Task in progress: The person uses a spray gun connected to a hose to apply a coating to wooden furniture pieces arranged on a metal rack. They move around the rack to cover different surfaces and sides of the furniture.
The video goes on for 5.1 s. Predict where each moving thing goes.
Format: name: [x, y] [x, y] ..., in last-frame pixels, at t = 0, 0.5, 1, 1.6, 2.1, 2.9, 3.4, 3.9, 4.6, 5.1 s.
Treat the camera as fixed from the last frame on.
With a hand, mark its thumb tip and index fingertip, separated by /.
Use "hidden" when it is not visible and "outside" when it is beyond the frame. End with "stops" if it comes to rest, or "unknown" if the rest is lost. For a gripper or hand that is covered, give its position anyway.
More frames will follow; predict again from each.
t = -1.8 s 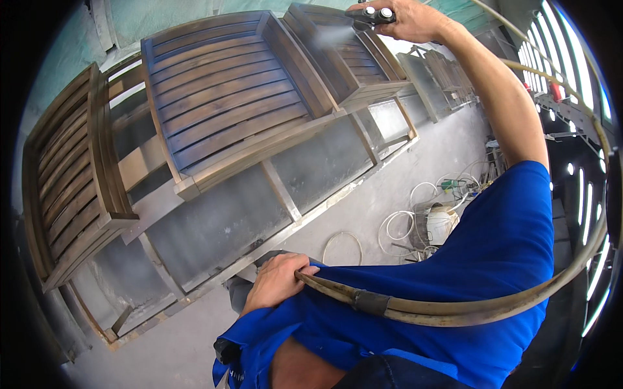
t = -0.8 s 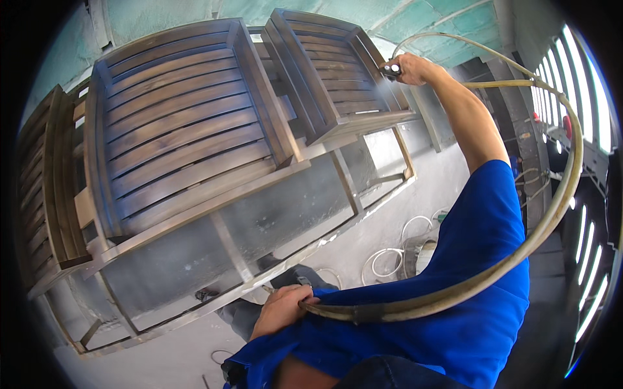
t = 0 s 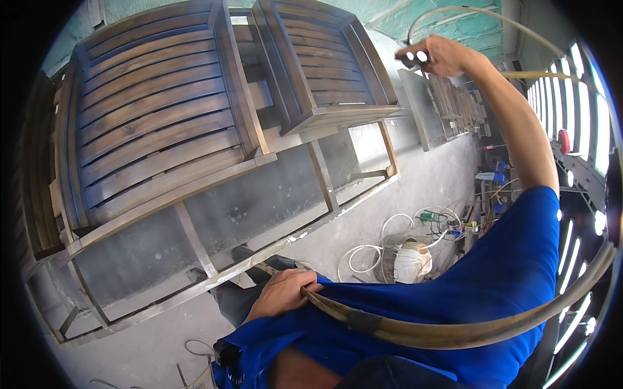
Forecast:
black spray gun: [413, 59] [437, 76] [411, 44] [425, 65] [466, 86] [463, 136] [483, 97] [411, 53] [275, 13] hidden
yellowish double hose: [477, 335] [471, 321] [449, 274] [442, 321] [439, 350] outside [421, 382] [444, 327] [381, 380] hidden
left hand: [318, 289]/[309, 287] [320, 287]/[311, 287] [305, 281]/[294, 285] [301, 291]/[290, 294] [296, 299]/[285, 300] [247, 337]/[235, 334] [259, 320]/[246, 319] [266, 319]/[252, 320] [189, 346]/[182, 345] [124, 384]/[119, 380]
right hand: [425, 63]/[396, 52] [447, 82]/[420, 64] [404, 44]/[405, 38] [418, 66]/[417, 66] [460, 90]/[459, 90] [448, 141]/[449, 142] [472, 99]/[472, 101] [415, 58]/[405, 39] [255, 27]/outside unknown

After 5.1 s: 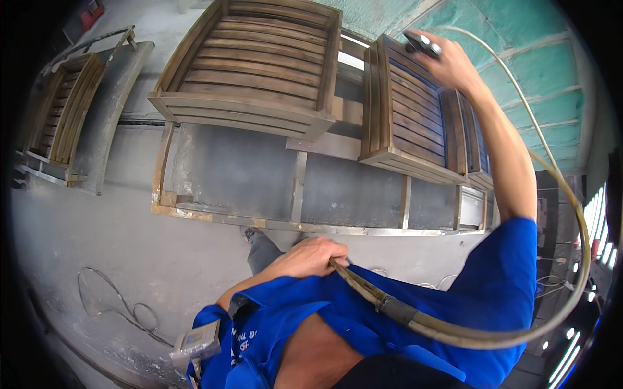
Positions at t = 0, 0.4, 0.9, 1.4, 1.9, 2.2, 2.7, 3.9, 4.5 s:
black spray gun: [422, 45] [369, 15] [390, 76] outside [376, 54] [387, 61] [420, 82] [421, 73] [439, 76]
yellowish double hose: [496, 339] [481, 323] outside outside outside outside hidden [437, 284] [474, 267]
left hand: [342, 263]/[333, 260] [301, 266]/[291, 265] [247, 261]/[239, 256] [233, 247]/[223, 242] [230, 243]/[225, 240] [231, 248]/[226, 246] [227, 252]/[218, 245] [349, 291]/[343, 295] [394, 270]/[390, 273]
right hand: [421, 54]/[410, 31] [375, 26]/[371, 23] [395, 85]/[361, 64] outside [379, 56]/[367, 49] outside [425, 98]/[392, 58] [417, 77]/[416, 61] [437, 84]/[431, 67]

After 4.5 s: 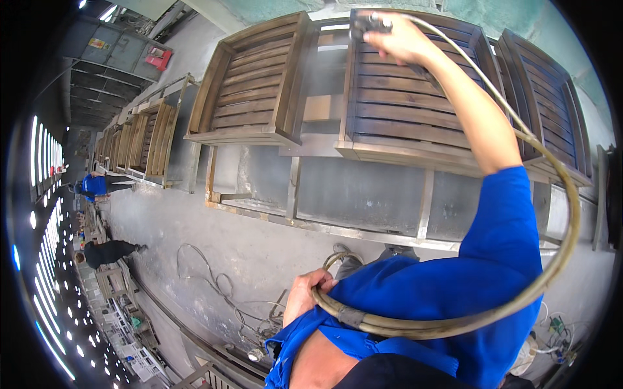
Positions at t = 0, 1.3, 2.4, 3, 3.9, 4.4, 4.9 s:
black spray gun: [372, 28] [371, 14] [197, 90] [215, 75] [217, 25] [212, 19] [225, 28]
yellowish double hose: [477, 322] [489, 321] [396, 239] [408, 243] [275, 266] [214, 256] [196, 260]
left hand: [333, 282]/[330, 284] [321, 296]/[318, 300] [274, 298]/[272, 303] [264, 277]/[263, 281] [213, 248]/[213, 252] [186, 237]/[184, 239] [178, 222]/[177, 224]
right hand: [369, 40]/[360, 23] [367, 24]/[362, 9] [196, 96]/[190, 84] [210, 83]/[206, 72] [212, 29]/[218, 25] [209, 26]/[216, 21] [218, 36]/[228, 23]

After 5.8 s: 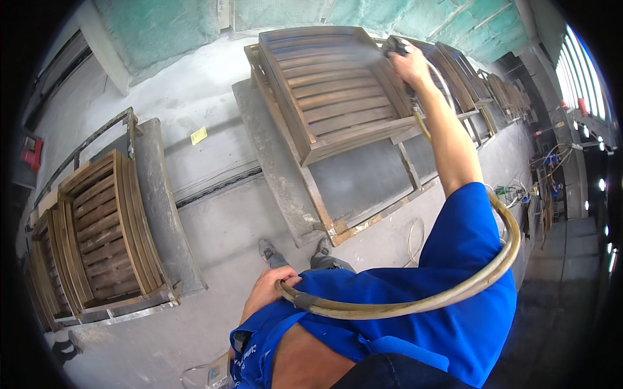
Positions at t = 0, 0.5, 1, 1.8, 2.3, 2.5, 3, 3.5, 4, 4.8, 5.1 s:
black spray gun: [396, 49] [418, 69] [425, 75] [413, 74] [355, 24] [398, 57] [397, 26] [345, 124] [226, 81] [170, 59] [151, 47]
yellowish double hose: [448, 295] [453, 340] [449, 354] [458, 380] [475, 280] [462, 300] [384, 338] [307, 356] [343, 349] hidden hidden
left hand: [298, 278]/[295, 281] [299, 279]/[294, 280] [291, 278]/[284, 279] [276, 271]/[269, 271] [268, 243]/[257, 246] [257, 229]/[248, 231] [199, 223]/[195, 222] [191, 216]/[188, 214] [186, 216]/[184, 218] [217, 237]/[215, 236] [211, 236]/[208, 235]
right hand: [389, 54]/[391, 52] [405, 76]/[407, 74] [416, 81]/[418, 82] [415, 81]/[397, 64] [364, 32]/[343, 24] [402, 56]/[379, 55] [396, 34]/[385, 14] [328, 134]/[342, 90] [234, 85]/[219, 72] [174, 60]/[165, 67] [153, 50]/[150, 58]

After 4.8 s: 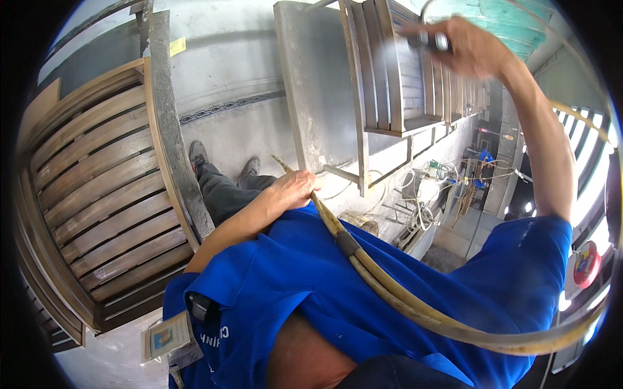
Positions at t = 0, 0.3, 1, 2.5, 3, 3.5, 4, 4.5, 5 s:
black spray gun: [429, 42] [441, 21] [462, 95] [492, 142] [465, 95] [477, 125] [457, 72] [464, 127] [465, 72]
yellowish double hose: [467, 334] [467, 335] [456, 355] [397, 253] [394, 212] [392, 126] [393, 82] [408, 85] [406, 80]
left hand: [312, 190]/[312, 189] [308, 189]/[307, 188] [319, 181]/[310, 176] [324, 94]/[319, 89] [358, 65]/[354, 61] outside outside outside outside
right hand: [435, 50]/[405, 29] [447, 34]/[414, 12] [467, 101]/[436, 77] [487, 134]/[490, 133] [461, 91]/[470, 93] [473, 117]/[480, 125] [456, 68]/[460, 72] [462, 122]/[467, 129] [463, 71]/[467, 76]

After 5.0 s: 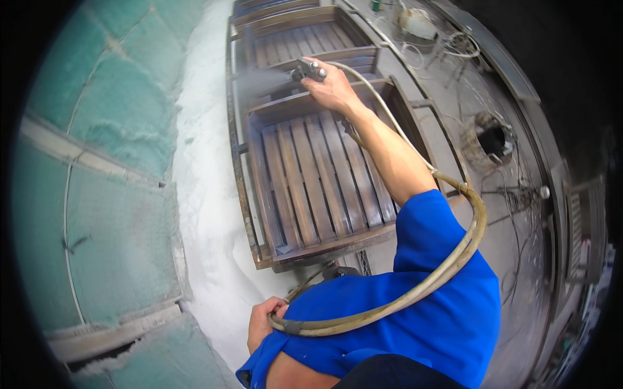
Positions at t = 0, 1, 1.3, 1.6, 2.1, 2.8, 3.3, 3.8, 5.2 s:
black spray gun: [310, 71] [158, 158] [175, 176] [158, 240] [132, 232] [161, 116] [191, 53] [176, 62] [203, 30]
yellowish double hose: [414, 296] outside outside outside hidden [123, 334] [135, 137] [56, 180] [219, 145]
left hand: [288, 307]/[287, 312] [202, 320]/[201, 316] [200, 342]/[199, 337] [190, 349]/[191, 344] [189, 345]/[189, 342] [172, 263]/[174, 260] [179, 210]/[182, 211] [181, 201]/[183, 198] [179, 203]/[183, 205]
right hand: [311, 80]/[312, 61] [159, 163]/[156, 153] [176, 194]/[184, 181] [155, 252]/[163, 237] [132, 243]/[138, 224] [160, 121]/[162, 114] [191, 53]/[188, 52] [173, 57]/[180, 63] [200, 35]/[204, 24]

